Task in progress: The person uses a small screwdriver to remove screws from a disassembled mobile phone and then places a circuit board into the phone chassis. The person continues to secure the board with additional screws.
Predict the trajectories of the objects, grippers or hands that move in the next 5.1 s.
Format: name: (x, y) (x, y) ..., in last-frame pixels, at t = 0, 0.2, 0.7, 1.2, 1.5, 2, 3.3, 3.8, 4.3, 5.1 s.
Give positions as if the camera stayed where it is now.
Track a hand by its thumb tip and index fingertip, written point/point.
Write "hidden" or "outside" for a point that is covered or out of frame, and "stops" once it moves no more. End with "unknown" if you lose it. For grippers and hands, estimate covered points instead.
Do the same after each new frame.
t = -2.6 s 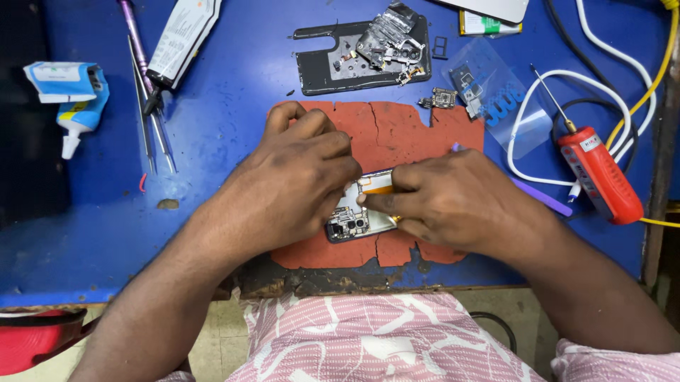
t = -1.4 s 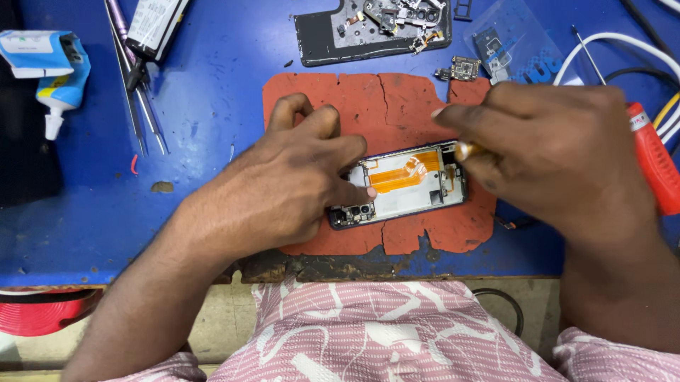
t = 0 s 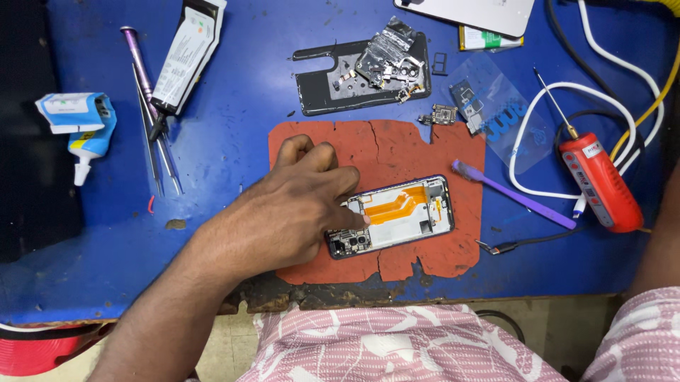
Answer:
gold precision screwdriver: hidden hidden (509, 130) (401, 254) (391, 259) (402, 234) (409, 221) (411, 220) (419, 205) (428, 151)
open phone chassis with orange flex cable: (389, 218) (391, 219) (384, 207) (384, 223) (383, 223) (386, 224) (372, 209) (375, 209) (364, 211) (383, 206)
left hand: (323, 229)/(364, 224) (323, 233)/(356, 230) (317, 217)/(354, 216) (287, 178)/(301, 178) (294, 185)/(304, 182) (297, 189)/(290, 193) (306, 203)/(313, 196) (329, 231)/(336, 179) (314, 204)/(317, 176) (322, 238)/(326, 177)
right hand: (541, 79)/(539, 40) (547, 75)/(545, 35) (493, 116)/(479, 91) (412, 251)/(369, 227) (411, 258)/(366, 228) (397, 257)/(373, 179) (393, 248)/(386, 169) (395, 249)/(388, 171) (405, 211)/(405, 168) (445, 138)/(446, 133)

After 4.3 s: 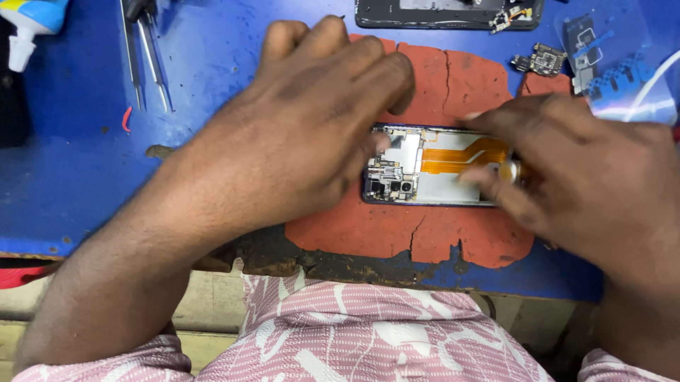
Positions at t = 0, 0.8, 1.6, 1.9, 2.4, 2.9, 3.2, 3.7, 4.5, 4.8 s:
gold precision screwdriver: (511, 170) (539, 99) (557, 96) stops
open phone chassis with orange flex cable: (442, 166) (455, 163) (451, 164) (458, 159) (462, 164) (451, 156) (457, 152) (458, 153) (454, 145) (452, 143)
small camera module with flex cable: (510, 18) (510, 18) (501, 21) (497, 63) (447, 53) (390, 40) (392, 35) (396, 39) (354, 124) (376, 133)
left hand: (369, 146)/(388, 108) (364, 188)/(390, 113) (367, 200)/(395, 121) (409, 184)/(447, 91) (422, 141)/(481, 75) (389, 66)/(421, 8) (396, 60)/outside (397, 62)/(430, 3) (361, 138)/(376, 98) (364, 164)/(382, 112)
right hand: (471, 172)/(488, 119) (544, 88)/(552, 81) (528, 34)/(523, 21) (511, 72)/(513, 65) (458, 142)/(449, 134) (406, 202)/(404, 165) (394, 195)/(395, 169) (413, 192)/(405, 174) (416, 186)/(403, 168) (421, 163)/(434, 138)

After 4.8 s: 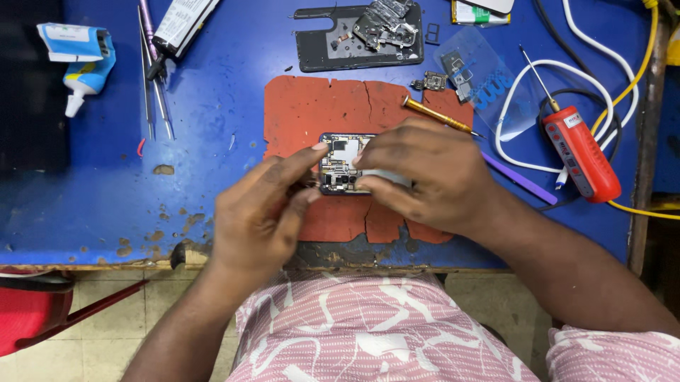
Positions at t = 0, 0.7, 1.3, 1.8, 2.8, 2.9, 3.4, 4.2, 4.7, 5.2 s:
open phone chassis with orange flex cable: (382, 166) (383, 176) (376, 173) (376, 174) (376, 173) (376, 172) (368, 171) (363, 171) stops
small camera module with flex cable: (314, 163) (364, 176) (363, 181) (357, 181) (359, 179) (359, 180) (341, 197) (337, 194) stops
left hand: (313, 191)/(317, 146) (360, 194)/(376, 124) (314, 182)/(329, 173) (327, 204)/(333, 189) (325, 199)/(328, 192) (326, 198)/(330, 190) (326, 187)/(325, 187) (319, 185)/(327, 181) (320, 185)/(328, 180) (311, 172)/(321, 152)
right hand: (360, 184)/(364, 163) (382, 173)/(377, 161) (389, 175)/(379, 169) (382, 185)/(375, 177) (381, 183)/(376, 176) (381, 181)/(375, 176) (366, 199)/(353, 190) (358, 196)/(349, 184) (355, 197)/(347, 184) (353, 189)/(346, 178)

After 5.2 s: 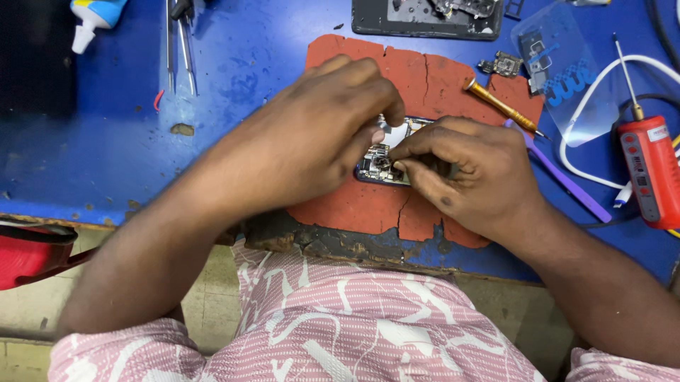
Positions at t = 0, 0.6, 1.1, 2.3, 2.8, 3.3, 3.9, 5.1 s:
open phone chassis with orange flex cable: (423, 153) (425, 152) (430, 152) (430, 156) (430, 159) (432, 160) (435, 163) (437, 166)
left hand: (372, 140)/(389, 119) (368, 185)/(373, 163) (376, 188)/(373, 175) (367, 200)/(365, 180) (371, 216)/(369, 186) (373, 215)/(369, 184) (354, 222)/(373, 193) (356, 229)/(376, 198)
right hand: (407, 164)/(403, 152) (403, 163)/(395, 149) (395, 165)/(387, 149) (394, 171)/(382, 154) (400, 176)/(382, 156) (398, 179)/(379, 158) (390, 178)/(385, 161) (393, 178)/(390, 163)

